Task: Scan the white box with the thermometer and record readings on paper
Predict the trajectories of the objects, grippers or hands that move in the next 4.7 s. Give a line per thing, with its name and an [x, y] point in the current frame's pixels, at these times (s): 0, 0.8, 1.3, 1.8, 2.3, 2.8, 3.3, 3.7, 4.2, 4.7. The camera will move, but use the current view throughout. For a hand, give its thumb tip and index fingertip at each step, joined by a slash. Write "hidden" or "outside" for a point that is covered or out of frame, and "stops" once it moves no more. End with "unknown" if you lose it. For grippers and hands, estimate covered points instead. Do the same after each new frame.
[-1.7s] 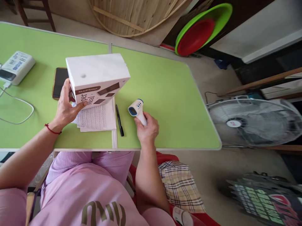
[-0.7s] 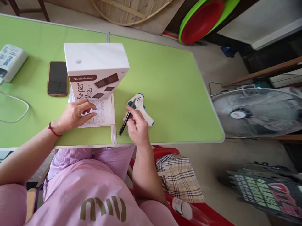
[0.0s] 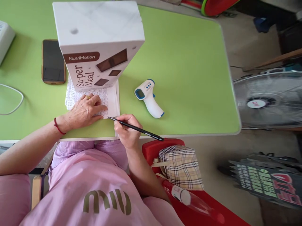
black pen: [136, 128] [126, 130] [128, 130] [127, 130] [130, 130] [128, 130] [129, 130] [132, 130] [129, 128] [129, 128]

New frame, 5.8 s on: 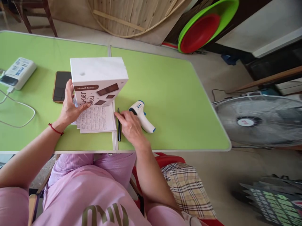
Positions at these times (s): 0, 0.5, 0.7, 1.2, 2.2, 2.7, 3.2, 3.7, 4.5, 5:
white Super Meal box: [98, 81] [96, 84] [103, 97] [100, 98] [100, 99] [101, 97] [102, 97] [102, 97] [103, 87] [99, 83]
white and blue infrared thermometer: [142, 116] [139, 112] [152, 112] [112, 132] [108, 130] [108, 130] [108, 129] [108, 130] [121, 127] [141, 114]
left hand: [92, 106]/[78, 82] [89, 104]/[80, 90] [91, 108]/[83, 96] [91, 108]/[84, 97] [92, 108]/[86, 97] [92, 109]/[86, 97] [93, 110]/[87, 97] [95, 111]/[86, 100] [91, 109]/[85, 94] [91, 105]/[84, 92]
right hand: [123, 118]/[114, 113] [138, 121]/[141, 116] [136, 126]/[138, 119] [104, 144]/[102, 141] [100, 141]/[98, 139] [101, 141]/[99, 139] [101, 141]/[99, 139] [101, 142]/[100, 139] [118, 137]/[116, 131] [137, 121]/[144, 116]

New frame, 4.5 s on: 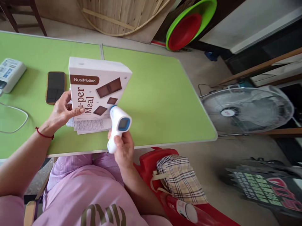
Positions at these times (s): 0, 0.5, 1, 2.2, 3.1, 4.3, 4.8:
white Super Meal box: [97, 87] [94, 83] [94, 80] stops
white and blue infrared thermometer: [118, 126] [136, 111] [139, 116] stops
black pen: [117, 129] [117, 129] [117, 129] [129, 138] [123, 140] stops
left hand: [87, 110]/[80, 95] [86, 105]/[78, 92] [81, 104]/[70, 103] [99, 130]/[103, 126] stops
right hand: [115, 136]/[113, 130] [133, 119]/[139, 113] [116, 119]/[119, 117] [109, 134]/[110, 134] [106, 134]/[106, 136] stops

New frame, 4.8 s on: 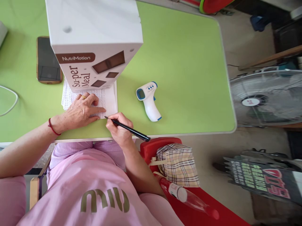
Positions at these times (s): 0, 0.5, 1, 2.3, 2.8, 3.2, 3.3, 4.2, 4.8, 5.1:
white Super Meal box: [93, 45] [93, 45] [93, 45] [93, 45] [91, 51] [91, 54] [90, 56] [94, 78] stops
white and blue infrared thermometer: [148, 100] [148, 100] [148, 100] [148, 100] [148, 100] [144, 95] [147, 93] [106, 121] stops
black pen: [127, 128] [130, 128] [128, 128] [126, 115] [121, 116] stops
left hand: [100, 116]/[104, 111] [100, 116]/[103, 111] [100, 116]/[104, 111] [91, 102]/[90, 103] unknown
right hand: [109, 120]/[108, 122] [110, 119]/[110, 121] [110, 120]/[109, 122] [127, 103]/[120, 93] [133, 100]/[126, 90] [138, 105]/[146, 97] [137, 104]/[146, 95] [101, 132]/[99, 131] [100, 132]/[98, 130] [99, 132]/[97, 130]

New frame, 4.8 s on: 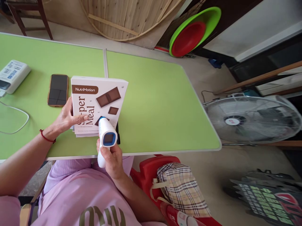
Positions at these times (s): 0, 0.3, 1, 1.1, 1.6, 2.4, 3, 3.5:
white Super Meal box: [97, 104] [98, 105] [97, 104] [98, 104] [97, 105] [97, 104] [57, 69] [35, 60]
white and blue infrared thermometer: [106, 137] [106, 138] [106, 138] [106, 138] [106, 138] [137, 119] [142, 127] [142, 127]
black pen: [118, 134] [118, 134] [118, 134] [118, 134] [118, 134] [118, 134] [119, 125] [128, 106]
left hand: [91, 118]/[87, 102] [91, 118]/[86, 101] [91, 118]/[86, 103] [91, 119]/[86, 103] [91, 121]/[87, 101] [90, 117]/[83, 101] [67, 94]/[54, 80] [50, 91]/[31, 72]
right hand: [101, 147]/[98, 146] [100, 148]/[97, 147] [99, 147]/[97, 146] [99, 148]/[97, 146] [98, 147]/[97, 146] [133, 123]/[142, 118] [117, 125]/[116, 119] [117, 97]/[112, 94]

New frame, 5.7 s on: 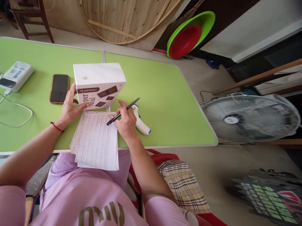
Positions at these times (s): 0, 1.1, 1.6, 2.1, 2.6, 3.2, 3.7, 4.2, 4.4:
black pen: [123, 111] [133, 119] [122, 115] [119, 117] stops
stack of paper record sheets: [96, 140] [92, 141] [88, 140] stops
right hand: [110, 115]/[114, 116] [115, 115]/[116, 114] [106, 113]/[108, 114] stops

